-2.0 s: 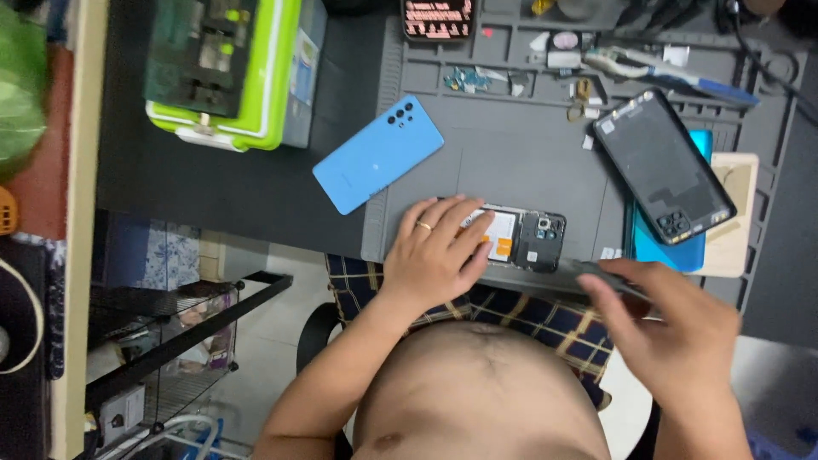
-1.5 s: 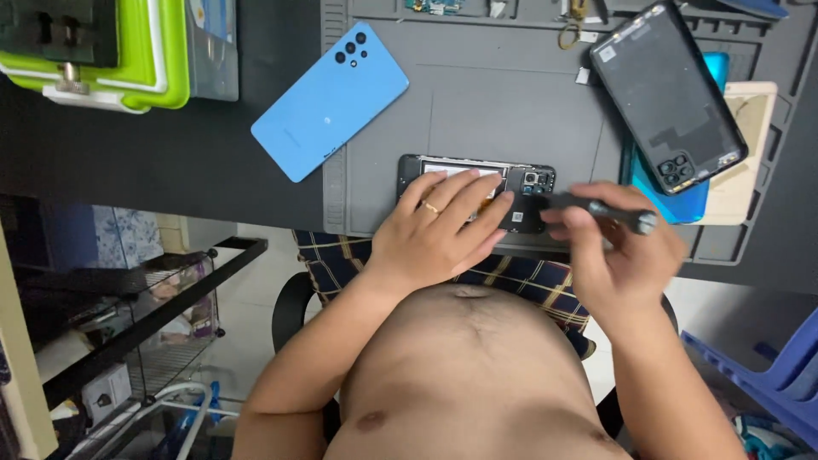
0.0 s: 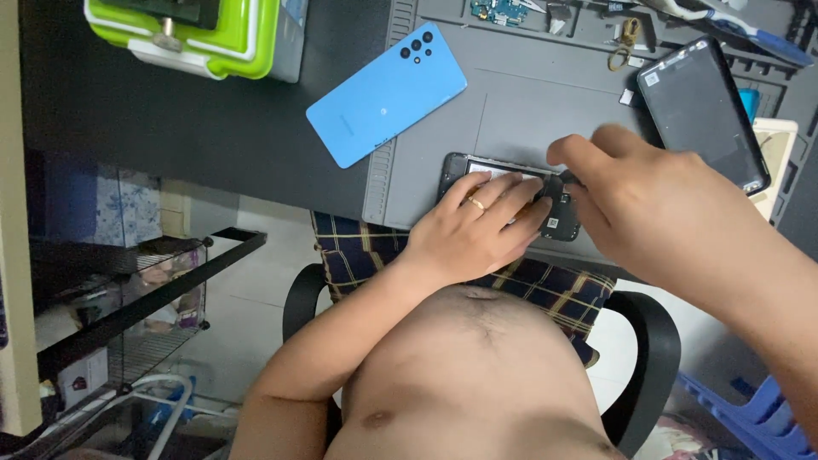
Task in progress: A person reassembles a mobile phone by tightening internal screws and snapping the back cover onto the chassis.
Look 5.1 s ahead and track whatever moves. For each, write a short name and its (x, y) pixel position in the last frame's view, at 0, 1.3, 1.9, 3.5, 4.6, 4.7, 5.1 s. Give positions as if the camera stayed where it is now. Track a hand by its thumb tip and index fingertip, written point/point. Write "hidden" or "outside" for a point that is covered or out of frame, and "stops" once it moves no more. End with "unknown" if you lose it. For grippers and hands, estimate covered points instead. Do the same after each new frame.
grey precision screwdriver: (567, 178) hidden hidden hidden hidden hidden outside
left hand: (537, 221)/(545, 203) (538, 234)/(552, 200) (547, 267)/(556, 206) (554, 265)/(552, 204) (552, 265)/(550, 205) (553, 267)/(554, 204) (560, 264)/(555, 203)
right hand: (579, 194)/(574, 169) (568, 143)/(583, 149) (595, 165)/(582, 167) (742, 114)/(708, 127) unknown

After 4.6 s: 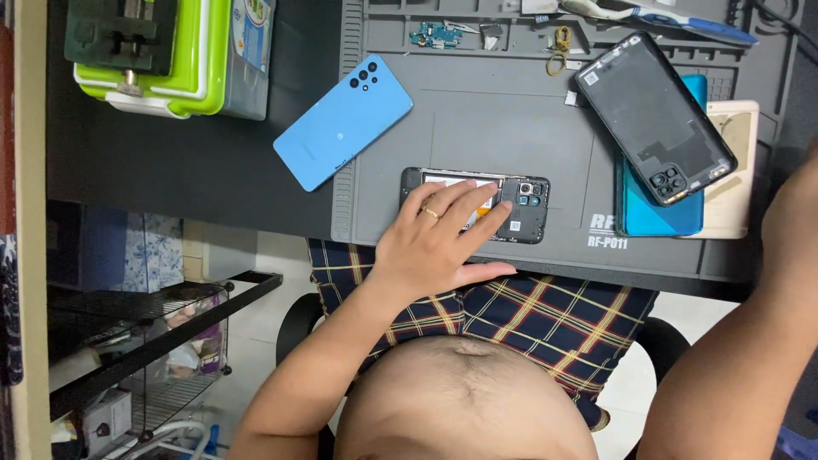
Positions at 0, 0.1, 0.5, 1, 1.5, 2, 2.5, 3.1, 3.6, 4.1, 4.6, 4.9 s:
grey precision screwdriver: hidden hidden outside (770, 120) (762, 124) (557, 187) (553, 178) (554, 207) (546, 220) (544, 218) (539, 202) (534, 188)

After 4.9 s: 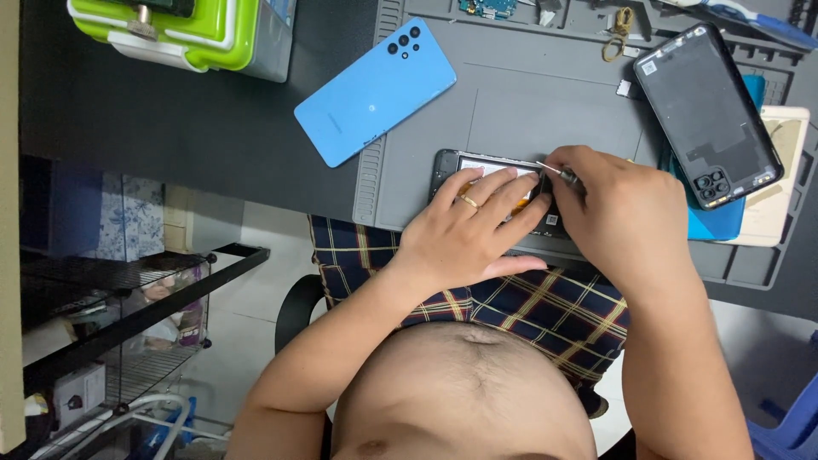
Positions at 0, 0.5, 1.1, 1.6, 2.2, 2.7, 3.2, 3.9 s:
grey precision screwdriver: (571, 180) (614, 172) (578, 193) (572, 196) (591, 166) (592, 155) (593, 154) (640, 174)
right hand: (563, 172)/(559, 167) (591, 166)/(586, 166) (566, 171)/(558, 170) (567, 175)/(556, 173) (560, 171)/(557, 175) (558, 169)/(559, 184) (558, 171)/(560, 184) (610, 162)/(600, 158)

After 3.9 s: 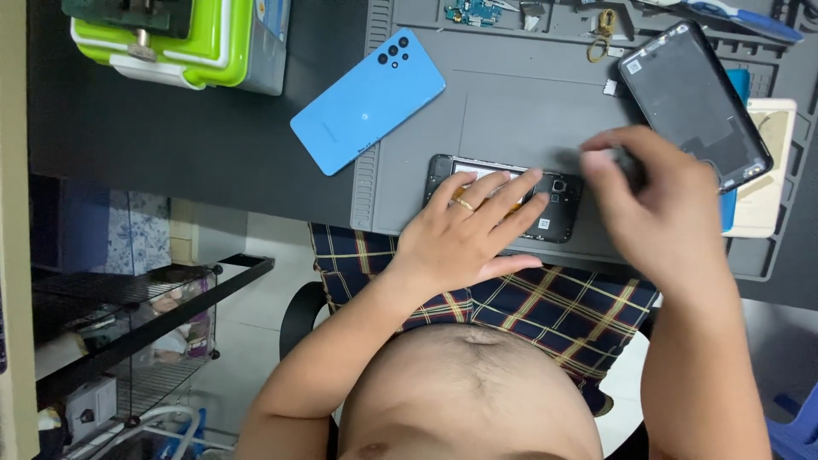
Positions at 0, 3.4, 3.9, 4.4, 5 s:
grey precision screwdriver: (629, 169) hidden hidden outside outside

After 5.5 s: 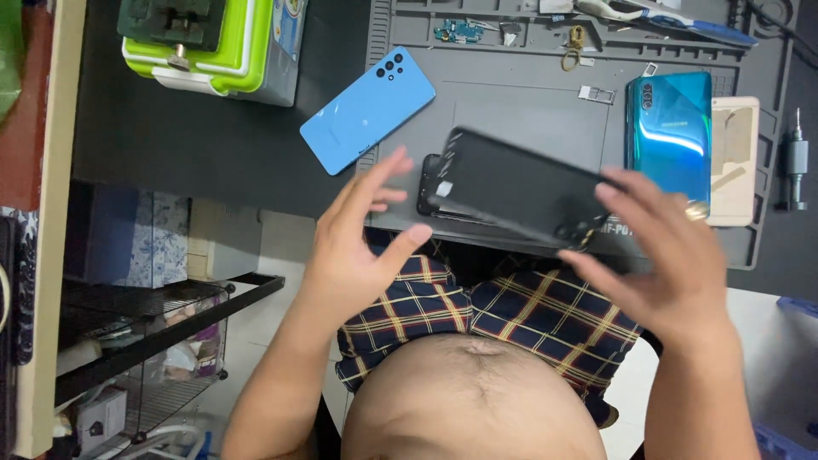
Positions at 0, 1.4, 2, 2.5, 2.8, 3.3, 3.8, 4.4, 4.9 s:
black phone back cover: (527, 189) (499, 177) (501, 178) (503, 177) (503, 176) (496, 177) (494, 175) stops
left hand: (426, 229)/(404, 153) (435, 178)/(420, 151) (433, 177)/(422, 153) (438, 173)/(433, 158) (438, 175)/(431, 161) (431, 173)/(424, 159) stops
right hand: (565, 255)/(601, 189) (570, 199)/(595, 160) (570, 204)/(598, 165) (572, 205)/(603, 167) (572, 206)/(602, 166) (569, 210)/(594, 174) (568, 209)/(591, 167) (565, 207)/(583, 165) (565, 208)/(584, 167)

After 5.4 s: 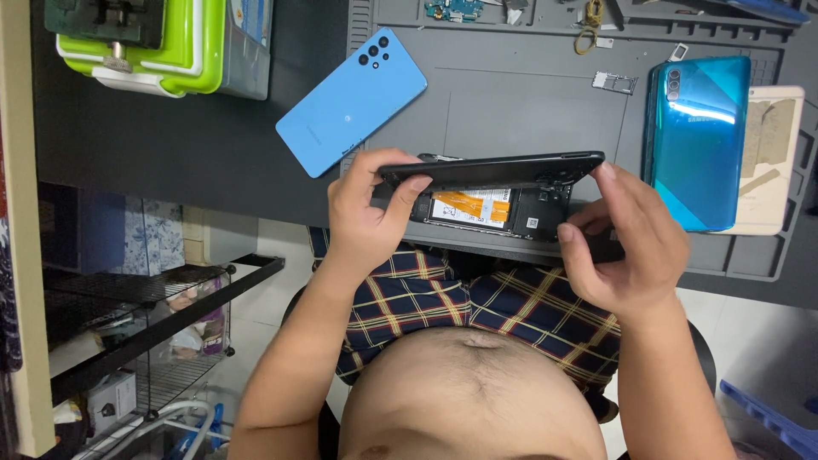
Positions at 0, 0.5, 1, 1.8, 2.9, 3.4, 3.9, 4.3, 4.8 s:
left hand: (423, 178)/(411, 162) (425, 180)/(416, 167) (428, 185)/(419, 167) (427, 182)/(416, 164) (426, 181)/(416, 167) (423, 177)/(424, 173) (422, 179)/(413, 168) stops

